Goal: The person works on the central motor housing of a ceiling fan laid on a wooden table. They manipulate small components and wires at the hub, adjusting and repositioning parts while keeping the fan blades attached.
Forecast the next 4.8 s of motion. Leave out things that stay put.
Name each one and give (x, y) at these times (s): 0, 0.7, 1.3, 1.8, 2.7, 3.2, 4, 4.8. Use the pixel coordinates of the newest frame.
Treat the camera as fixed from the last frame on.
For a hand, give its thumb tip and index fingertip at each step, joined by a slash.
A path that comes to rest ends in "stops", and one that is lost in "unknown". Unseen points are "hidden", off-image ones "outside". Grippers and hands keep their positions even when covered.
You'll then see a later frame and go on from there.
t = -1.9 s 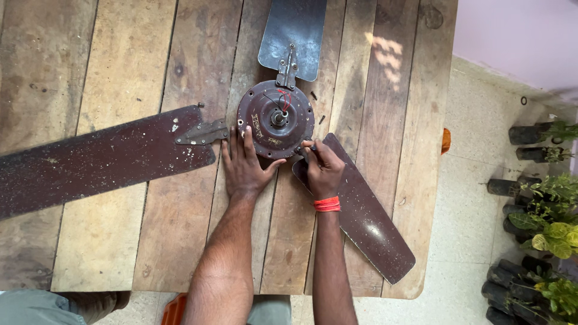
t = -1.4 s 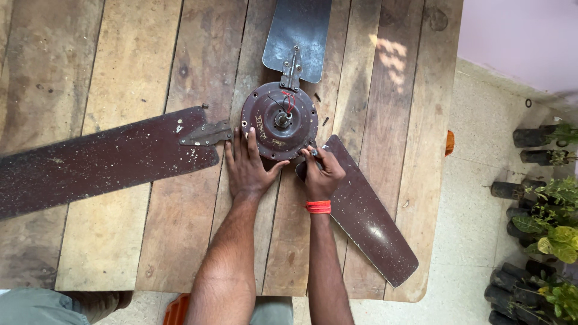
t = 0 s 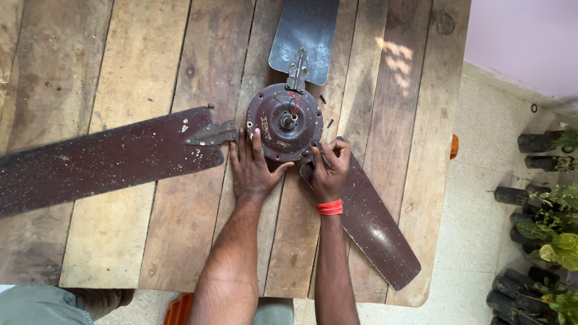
small screwdriver: (323, 155) (319, 156) (313, 153) (291, 161) (293, 165) (333, 153) (319, 153) (305, 139)
left hand: (294, 166)/(255, 129) (293, 166)/(255, 130) (292, 167)/(254, 129) (288, 165)/(254, 129) (289, 166)/(254, 132) (291, 166)/(253, 129) (292, 166)/(253, 128) (283, 151)/(242, 116)
right hand: (313, 147)/(319, 141) (315, 149)/(319, 143) (318, 155)/(314, 150) (285, 163)/(289, 158) (292, 161)/(292, 161) (330, 164)/(338, 157) (312, 152)/(326, 139) (302, 140)/(306, 132)

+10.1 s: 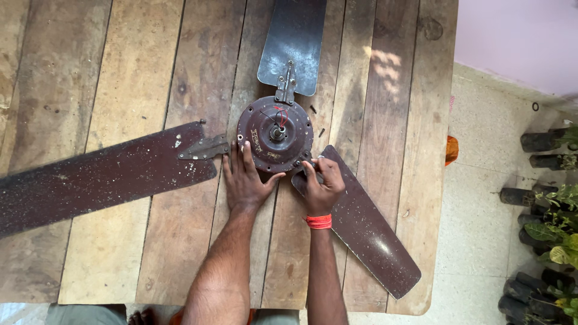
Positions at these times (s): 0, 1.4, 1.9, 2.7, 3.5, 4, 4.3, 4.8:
right hand: (307, 162)/(314, 155) (302, 164)/(309, 163) (312, 163)/(311, 157) (309, 168)/(311, 168) (308, 164)/(311, 162) (306, 162)/(311, 160) (312, 166)/(317, 163) (310, 165)/(317, 164)

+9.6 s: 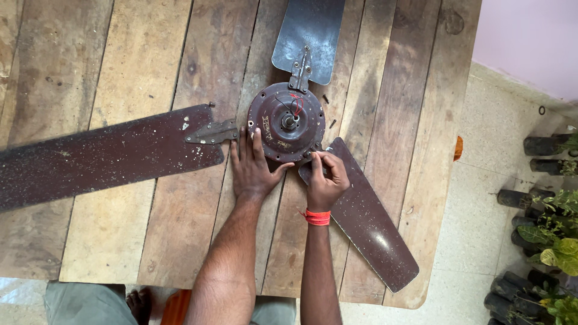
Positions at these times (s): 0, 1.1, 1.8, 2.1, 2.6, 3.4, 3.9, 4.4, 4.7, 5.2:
small screwdriver: (320, 157) (331, 149) (329, 149) (326, 148) (328, 148) (333, 148) (321, 149) (333, 145) stops
right hand: (316, 153)/(320, 151) (335, 152)/(341, 150) (327, 148)/(334, 148) (327, 149)/(333, 147) (327, 146)/(332, 147) (329, 146)/(339, 143) (317, 146)/(322, 146) (336, 147)/(340, 141) (334, 147)/(337, 144) (331, 145)/(335, 139)

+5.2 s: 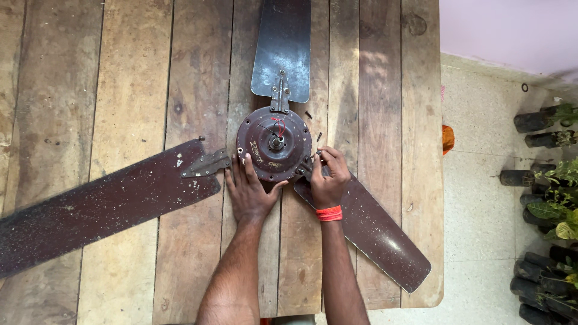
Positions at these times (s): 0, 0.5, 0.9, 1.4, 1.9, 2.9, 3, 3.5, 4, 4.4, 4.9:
small screwdriver: (317, 154) (319, 157) (319, 157) (317, 157) (316, 155) (318, 157) (329, 157) hidden hidden hidden (334, 163)
right hand: (317, 156)/(320, 150) (316, 157)/(323, 154) (315, 156)/(320, 155) (313, 157)/(318, 153) (317, 158)/(317, 151) (323, 158)/(322, 148) (332, 160)/(330, 150) (308, 171)/(318, 160) (307, 177)/(315, 163) (313, 177)/(322, 165) (338, 167)/(338, 153)

